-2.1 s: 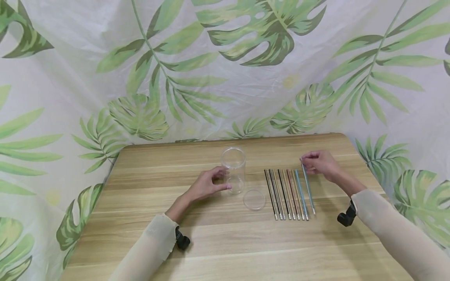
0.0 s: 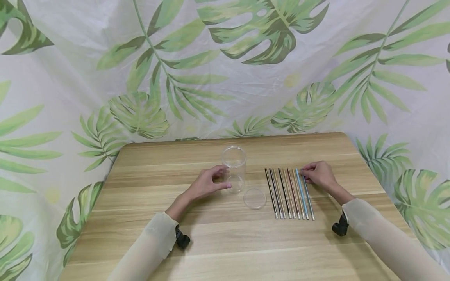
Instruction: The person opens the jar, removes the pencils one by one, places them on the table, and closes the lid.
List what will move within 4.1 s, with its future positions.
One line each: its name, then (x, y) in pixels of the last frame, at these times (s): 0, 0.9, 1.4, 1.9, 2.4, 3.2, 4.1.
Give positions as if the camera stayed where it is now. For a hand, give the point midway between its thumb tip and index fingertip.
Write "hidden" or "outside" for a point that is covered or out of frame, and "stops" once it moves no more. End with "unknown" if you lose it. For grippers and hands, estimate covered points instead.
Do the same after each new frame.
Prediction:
clear round jar lid: (255, 198) (255, 198) (255, 198) (255, 198) (255, 198) (255, 198) (264, 176)
right hand: (292, 171) (293, 171) (286, 163) (262, 176) (251, 190) (247, 197) (258, 175)

